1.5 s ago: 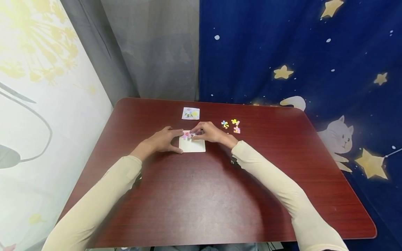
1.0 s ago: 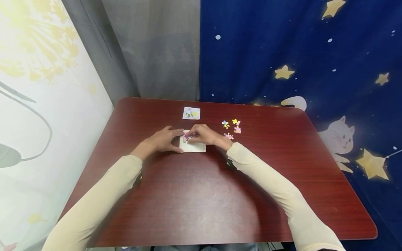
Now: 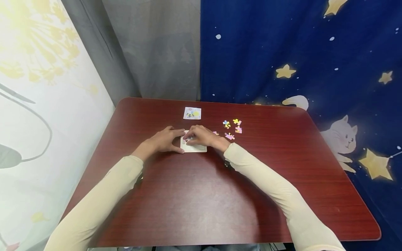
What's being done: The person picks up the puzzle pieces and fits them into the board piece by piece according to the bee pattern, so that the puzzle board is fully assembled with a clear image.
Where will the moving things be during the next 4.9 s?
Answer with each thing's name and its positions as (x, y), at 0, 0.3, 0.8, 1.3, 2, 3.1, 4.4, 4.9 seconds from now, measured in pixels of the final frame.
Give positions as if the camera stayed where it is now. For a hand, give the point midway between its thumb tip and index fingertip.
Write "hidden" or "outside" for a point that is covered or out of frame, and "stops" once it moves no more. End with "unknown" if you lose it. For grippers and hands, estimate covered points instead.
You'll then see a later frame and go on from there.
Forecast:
right hand: (182, 142) (181, 141) (182, 141) (188, 134) (205, 126) (221, 122) (222, 125) (222, 127)

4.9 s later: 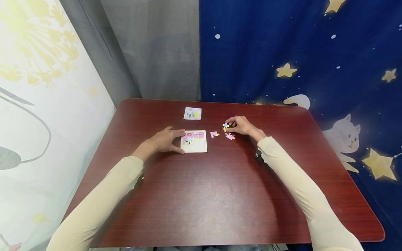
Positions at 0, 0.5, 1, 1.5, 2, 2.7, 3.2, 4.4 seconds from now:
blue, yellow and black puzzle piece: (225, 127) (224, 126) (219, 127) (211, 130) (206, 134) (198, 138) (194, 141) (193, 141)
right hand: (222, 127) (221, 126) (216, 126) (209, 130) (203, 134) (195, 137) (191, 140) (189, 142)

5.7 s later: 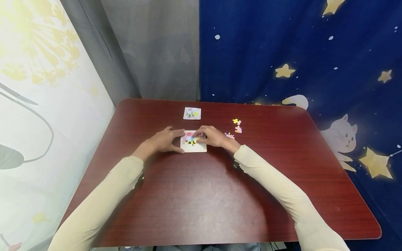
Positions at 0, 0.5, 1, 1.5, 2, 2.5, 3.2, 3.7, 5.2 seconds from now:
yellow puzzle piece: (236, 121) (236, 121) (236, 121) (236, 121) (237, 121) (234, 121) (224, 124) (217, 128) (199, 139)
right hand: (191, 139) (194, 136) (208, 126) (225, 120) (233, 120) (231, 121) (222, 124) (214, 128) (197, 139)

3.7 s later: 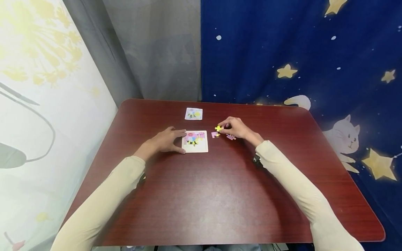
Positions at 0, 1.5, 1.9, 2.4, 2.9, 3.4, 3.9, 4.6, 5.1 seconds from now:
yellow puzzle piece: (219, 128) (201, 139) stops
right hand: (216, 129) (198, 139) (196, 141) (196, 141) (196, 141) (196, 141) (197, 142) (200, 136) (210, 132)

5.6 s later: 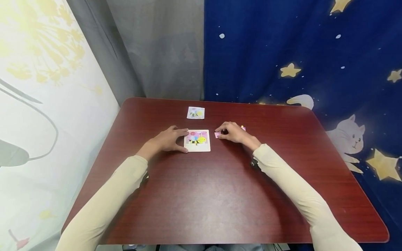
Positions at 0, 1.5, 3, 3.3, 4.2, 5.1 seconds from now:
pink corner puzzle piece with yellow-black tab: (218, 135) (216, 137) (203, 141) (198, 144) (190, 146) (190, 146)
right hand: (213, 134) (211, 137) (198, 142) (194, 145) (186, 147) (185, 147)

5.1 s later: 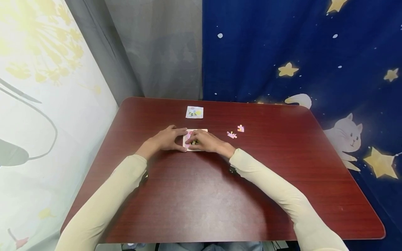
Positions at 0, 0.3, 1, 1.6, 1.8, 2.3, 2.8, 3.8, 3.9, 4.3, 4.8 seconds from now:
pink edge puzzle piece with several tabs: (232, 135) (232, 135) (232, 135) (232, 135) (232, 135) (232, 135) (232, 135) (223, 139) (223, 139) (218, 140) (212, 141)
right hand: (183, 146) (185, 147) (187, 146) (202, 138) (210, 135) (221, 134) (227, 134) (219, 138) (219, 138) (215, 140) (208, 140)

